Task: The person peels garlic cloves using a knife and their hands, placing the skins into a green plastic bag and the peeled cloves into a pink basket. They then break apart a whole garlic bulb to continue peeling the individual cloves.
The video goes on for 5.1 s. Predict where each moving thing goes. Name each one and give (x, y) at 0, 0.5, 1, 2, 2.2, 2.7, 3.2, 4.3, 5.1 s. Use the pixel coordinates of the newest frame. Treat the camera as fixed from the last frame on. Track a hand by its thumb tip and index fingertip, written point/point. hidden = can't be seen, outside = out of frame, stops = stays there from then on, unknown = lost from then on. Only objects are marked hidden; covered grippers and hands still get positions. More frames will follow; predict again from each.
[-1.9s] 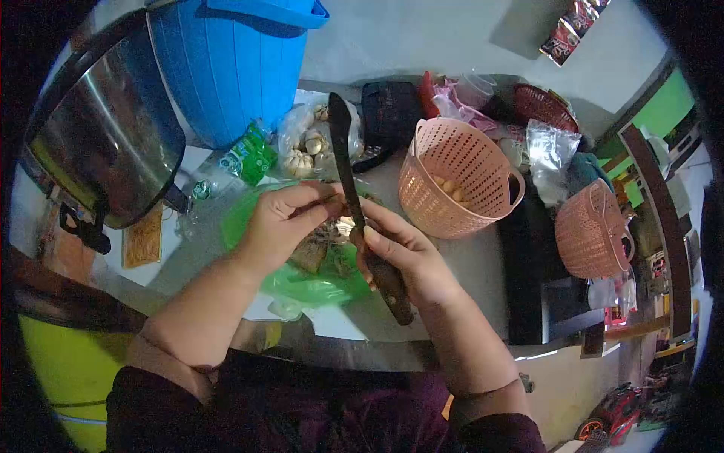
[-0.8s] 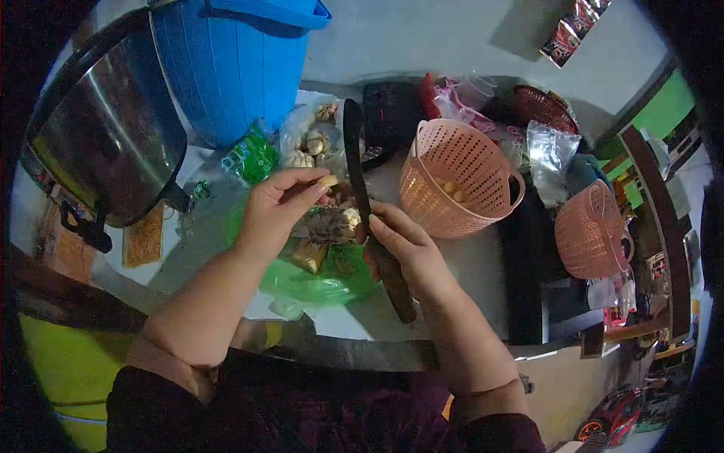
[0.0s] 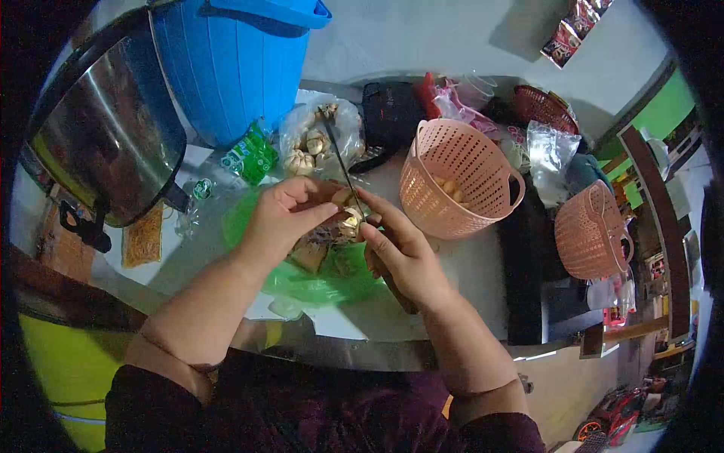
large knife with wooden handle: (360, 208) (357, 204) (354, 210) (360, 210) (352, 208) (346, 213) (346, 212) (341, 216) (369, 203)
left hand: (332, 211)/(336, 196) (340, 216)/(350, 205) (330, 214)/(342, 204) (330, 216)/(338, 210) (332, 218)/(341, 212) (333, 223)/(345, 210) (331, 225)/(341, 213) (333, 229)/(339, 207) (328, 208)/(333, 208)
right hand: (362, 236)/(359, 199) (365, 236)/(366, 191) (361, 242)/(360, 201) (368, 235)/(358, 205) (359, 244)/(356, 201) (358, 248)/(358, 200) (362, 248)/(360, 202) (365, 248)/(364, 207) (381, 238)/(370, 198)

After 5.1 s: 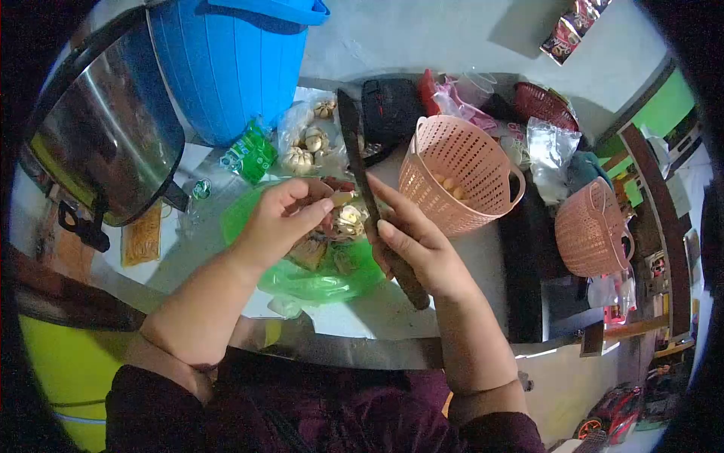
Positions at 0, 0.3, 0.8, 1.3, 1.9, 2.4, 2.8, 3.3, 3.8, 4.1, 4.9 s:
large knife with wooden handle: (368, 199) (342, 212) (350, 212) (337, 211) (355, 211) (340, 208) (340, 206) (337, 212) stops
left hand: (327, 205)/(332, 205) (321, 214)/(328, 203) (323, 209)/(329, 205) (326, 216)/(334, 204) (328, 204)/(337, 197) (326, 217)/(331, 211) (329, 219)/(334, 208) (330, 229)/(333, 198) (331, 233)/(335, 201) (332, 227)/(332, 195) (330, 227)/(334, 215)
right hand: (380, 235)/(369, 195) (364, 253)/(355, 203) (367, 244)/(357, 211) (358, 249)/(352, 201) (364, 237)/(354, 203) (357, 246)/(354, 194) (359, 243)/(355, 194) (364, 247)/(358, 204) stops

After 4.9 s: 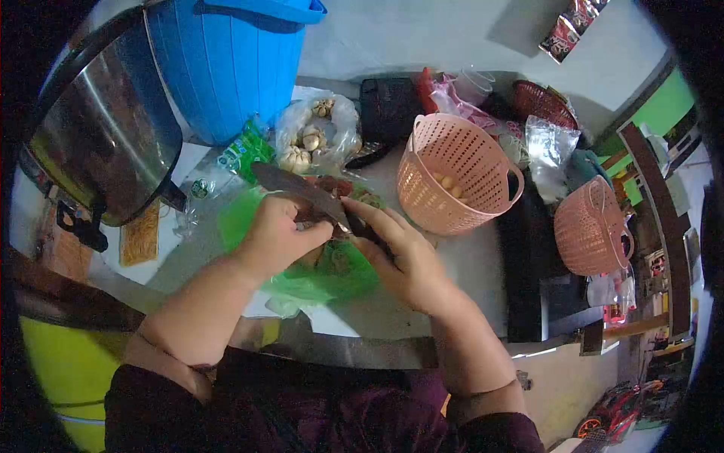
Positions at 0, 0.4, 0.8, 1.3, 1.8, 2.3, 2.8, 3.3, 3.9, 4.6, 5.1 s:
large knife with wooden handle: (336, 211) (352, 208) (363, 202) (350, 208) (355, 203) (369, 196) (376, 199) (360, 201) (356, 204) (347, 208) (341, 205)
garlic clove: hidden (340, 206) (335, 197) (333, 195) (334, 193) (342, 204) (344, 205) (338, 196) (342, 202) (338, 190) (337, 196)
left hand: (327, 225)/(331, 213) (332, 221)/(331, 217) (329, 213)/(325, 211) (325, 208)/(333, 198) (325, 206)/(323, 209) (332, 216)/(329, 218) (334, 217)/(332, 216) (327, 209)/(326, 209) (335, 214)/(337, 205) (319, 206)/(328, 192) (326, 206)/(329, 194)
right hand: (358, 245)/(352, 201) (367, 237)/(353, 206) (373, 228)/(361, 202) (362, 235)/(351, 202) (368, 231)/(356, 201) (380, 220)/(366, 195) (385, 216)/(368, 200) (374, 223)/(363, 195) (370, 232)/(356, 204) (359, 245)/(347, 207) (362, 253)/(350, 203)

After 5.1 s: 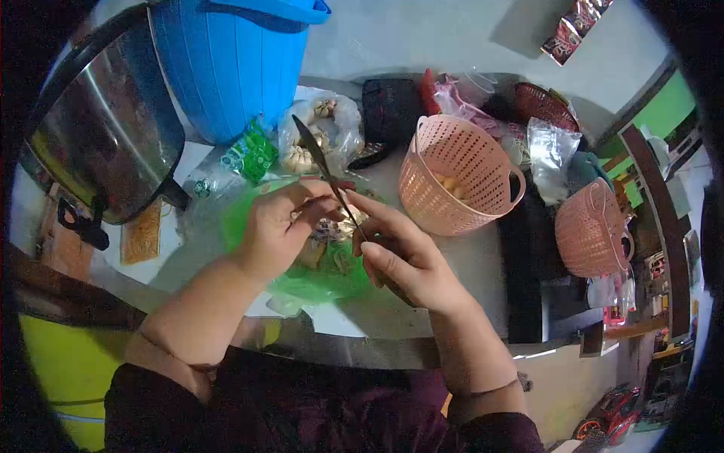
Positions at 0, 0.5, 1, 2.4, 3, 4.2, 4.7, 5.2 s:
large knife with wooden handle: (345, 206) (338, 209) (340, 209) (354, 216) (360, 204) (326, 220) (355, 203) (386, 193)
garlic clove: (340, 197) hidden hidden (306, 163) (317, 172) (332, 197) stops
left hand: (329, 206)/(333, 195) (307, 214)/(332, 196) (304, 213)/(333, 198) (303, 168)/(310, 164) (315, 180)/(321, 168) (318, 198)/(335, 195) (326, 199)/(338, 200) (322, 191)/(337, 190)
right hand: (366, 254)/(354, 204) (360, 253)/(353, 208) (360, 253)/(352, 207) (365, 228)/(349, 210) (369, 228)/(360, 195) (354, 259)/(345, 210) (369, 248)/(356, 204) (389, 221)/(380, 188)

